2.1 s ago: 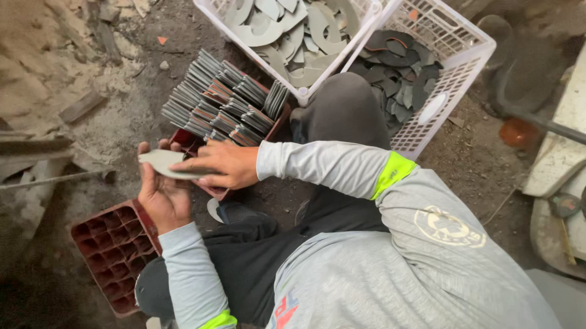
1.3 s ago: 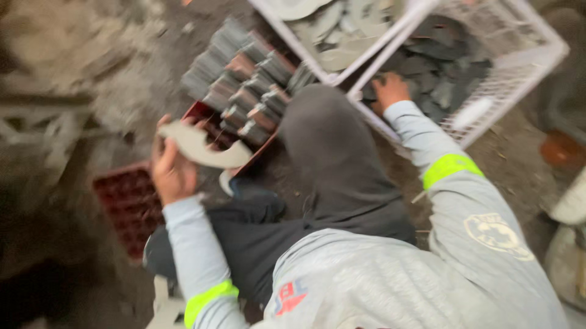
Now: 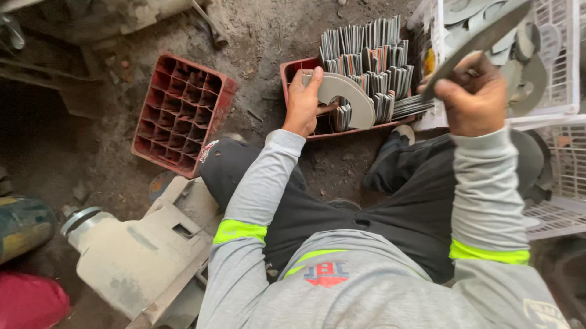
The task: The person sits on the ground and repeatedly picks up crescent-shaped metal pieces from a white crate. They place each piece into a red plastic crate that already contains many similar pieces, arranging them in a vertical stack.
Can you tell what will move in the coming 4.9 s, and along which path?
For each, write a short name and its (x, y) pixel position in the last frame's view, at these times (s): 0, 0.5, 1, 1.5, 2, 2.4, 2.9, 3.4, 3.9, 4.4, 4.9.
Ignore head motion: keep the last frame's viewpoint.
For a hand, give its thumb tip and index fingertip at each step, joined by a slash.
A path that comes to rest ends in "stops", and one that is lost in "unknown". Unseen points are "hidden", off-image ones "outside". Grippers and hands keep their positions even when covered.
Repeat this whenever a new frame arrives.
light gray crescent plates: (344, 90) (353, 93) (340, 110) (332, 98) (338, 74) (343, 56) (298, 57) (312, 67) hidden hidden hidden
dark gray crescent plate: (476, 46) (388, 75) (347, 101) (335, 97) (339, 76) (343, 57) (300, 57) (314, 66) hidden hidden hidden
left hand: (319, 69)/(321, 73) (328, 72)/(336, 72) (325, 74)/(327, 71) (320, 71)/(331, 60) (319, 40)/(331, 26) (328, 45)/(331, 13) (301, 45)/(289, 18) (315, 68)/(312, 40) (314, 72)/(311, 47) (313, 66)/(297, 32) (274, 34)/(259, 5)
right hand: (442, 82)/(450, 71) (414, 84)/(409, 97) (359, 112)/(351, 90) (340, 129)/(336, 96) (351, 122)/(342, 74) (351, 110)/(342, 59) (382, 68)/(400, 17) (370, 91)/(375, 52) (365, 104)/(367, 78) (356, 101)/(359, 69) (454, 61)/(458, 63)

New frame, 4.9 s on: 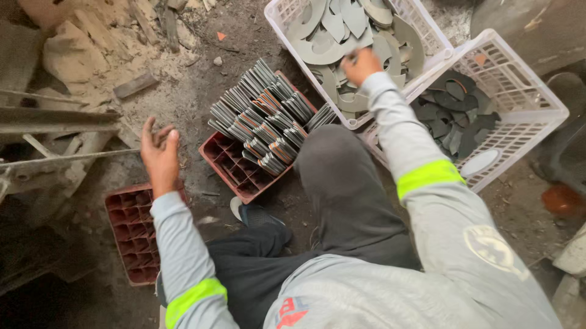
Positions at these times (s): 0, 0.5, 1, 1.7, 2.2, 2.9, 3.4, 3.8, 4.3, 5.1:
light gray crescent plates: (328, 80) (334, 72) (357, 27) (262, 136) (262, 125) (242, 153) (241, 166) (230, 176) (238, 184) (247, 192)
dark crescent plate with orange edge: hidden hidden hidden hidden hidden hidden hidden hidden (455, 82) (441, 82)
left hand: (175, 133)/(150, 118) (210, 185)/(195, 166) (242, 157)/(228, 134) (250, 147)/(279, 148) (291, 160)/(278, 144) (232, 150)/(224, 125) (220, 157)/(224, 135) (204, 163)/(208, 144) (227, 169)/(228, 152) (244, 179)/(245, 164)
right hand: (339, 55)/(345, 52) (333, 68)/(346, 56) (391, 14)/(399, 5) (332, 55)/(339, 46) (287, 137)/(282, 130) (276, 171)/(253, 157) (268, 188)/(236, 173) (480, 65)/(467, 67) (424, 97)/(428, 84) (437, 104)/(449, 73)

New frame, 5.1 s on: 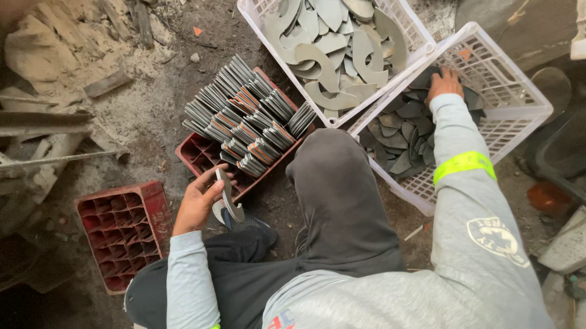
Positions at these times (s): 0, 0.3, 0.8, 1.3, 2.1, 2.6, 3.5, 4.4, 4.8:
light gray crescent plates: (227, 195) (226, 195) (223, 191) (238, 187) (199, 182) (198, 188) (162, 201) (172, 196) (146, 173)
dark crescent plate with orange edge: (427, 78) (425, 80) (440, 85) (300, 96) (221, 157) (219, 170) (191, 179) (194, 178) (165, 157)
left hand: (223, 181)/(225, 165) (223, 183)/(225, 166) (217, 169)/(217, 162) (224, 148)/(227, 144) (210, 145)/(212, 128) (205, 149)/(211, 130) (176, 148)/(178, 126) (183, 149)/(181, 128) (159, 137)/(142, 126)
right hand: (424, 100)/(434, 68) (423, 87)/(439, 57) (435, 99)/(445, 90) (334, 113)/(329, 102) (246, 172)/(228, 146) (250, 184)/(224, 160) (247, 192)/(209, 170) (249, 189)/(219, 170) (251, 153)/(237, 140)

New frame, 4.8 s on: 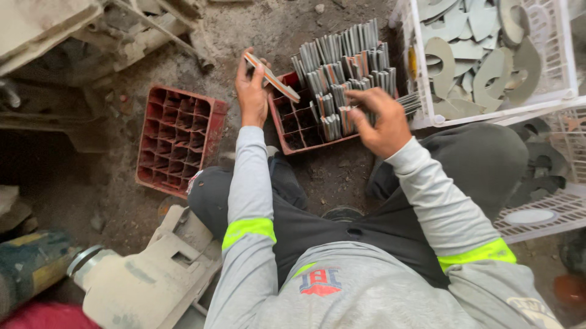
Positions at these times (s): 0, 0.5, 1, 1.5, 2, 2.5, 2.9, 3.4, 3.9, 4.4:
light gray crescent plates: (271, 78) (288, 63) (297, 73) (299, 67) (311, 71) (311, 71) hidden hidden hidden hidden
dark crescent plate with orange edge: (271, 79) (286, 68) (294, 79) (295, 71) (297, 72) (297, 72) hidden hidden hidden hidden
light gray crescent plate: hidden hidden hidden hidden (436, 54) (436, 54) (436, 54) (426, 60) (323, 93) (332, 94)
light gray crescent plate: hidden hidden hidden hidden hidden hidden (512, 69) (512, 69) (476, 71) (510, 34)
left hand: (262, 61)/(251, 44) (286, 58)/(278, 40) (297, 83)/(291, 63) (298, 75)/(290, 50) (239, 37)/(226, 43) (257, 116)/(248, 111) (260, 130)/(256, 123) (348, 97)/(347, 65) (307, 92)/(317, 110) (333, 124)/(334, 110)
right hand: (355, 111)/(351, 93) (349, 123)/(343, 107) (343, 138)/(339, 121) (335, 151)/(335, 134) (308, 132)/(309, 123) (463, 87)/(479, 76) (416, 71)/(446, 57) (440, 72)/(445, 62) (458, 84)/(473, 81) (506, 38)/(506, 43)

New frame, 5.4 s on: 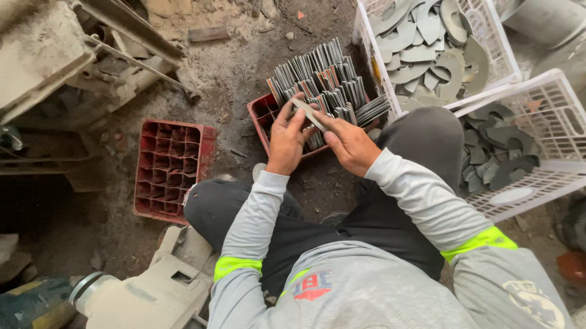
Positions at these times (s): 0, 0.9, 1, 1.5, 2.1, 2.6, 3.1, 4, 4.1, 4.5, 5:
light gray crescent plate: (309, 114) (282, 131) (282, 136) (269, 160) (282, 154) (305, 130) (302, 131) (292, 118) (294, 118) (277, 105) (260, 91)
light gray crescent plate: (311, 113) (290, 130) (291, 134) (277, 158) (287, 152) (308, 129) (303, 130) (294, 115) (295, 115) (277, 102) (262, 89)
dark gray crescent plate: hidden hidden hidden hidden (486, 160) (570, 69) (312, 105) (291, 120) (293, 120) (276, 107) (259, 92)
left hand: (300, 109)/(302, 93) (268, 112)/(271, 98) (270, 115)/(274, 102) (266, 141)/(271, 133) (282, 132)/(289, 126) (287, 110)/(287, 105) (287, 106)/(294, 98) (278, 105)/(282, 87) (279, 107)/(283, 88) (260, 95)/(255, 71) (260, 81)/(250, 61)
right hand: (326, 137)/(316, 112) (494, 107)/(492, 113) (463, 129)/(469, 129) (484, 138)/(507, 119) (493, 161)/(504, 143) (544, 107)/(562, 94) (322, 111)/(320, 107) (307, 145)/(295, 116) (307, 147)/(296, 116) (314, 131)/(315, 87) (330, 120)/(336, 85)

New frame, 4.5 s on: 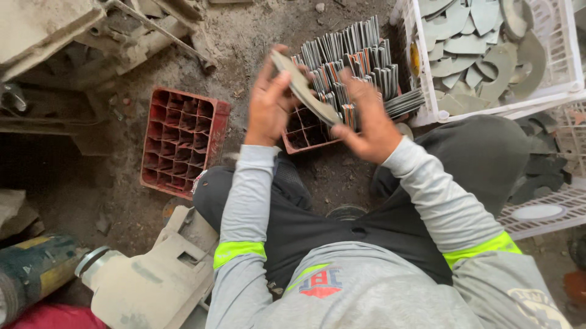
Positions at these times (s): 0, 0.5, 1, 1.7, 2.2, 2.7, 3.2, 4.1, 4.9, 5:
light gray crescent plate: (301, 89) (281, 68) (287, 74) (292, 79) hidden hidden hidden hidden hidden hidden
light gray crescent plate: (303, 87) (283, 67) (289, 73) (294, 79) hidden hidden hidden hidden hidden hidden
dark gray crescent plate: (300, 90) (280, 69) (286, 75) (291, 80) hidden hidden hidden hidden hidden hidden
light gray crescent plates: hidden hidden hidden hidden (429, 34) (429, 34) (424, 14) (353, 97) (320, 113) (323, 115)
left hand: (285, 76)/(281, 48) (283, 57)/(274, 33) (289, 68)/(283, 45) (293, 82)/(286, 62) (268, 31)/(267, 24) (265, 119)/(257, 83) (282, 128)/(277, 101) (313, 92)/(328, 75) (305, 91)/(314, 76) (306, 93)/(318, 79)
right hand: (340, 123)/(349, 75) (357, 112)/(370, 73) (349, 127)/(354, 87) (344, 144)/(343, 119) (343, 128)/(345, 113) (443, 61)/(448, 48) (417, 36)/(420, 23) (381, 120)/(377, 108) (340, 146)/(340, 123) (337, 148)/(332, 129)

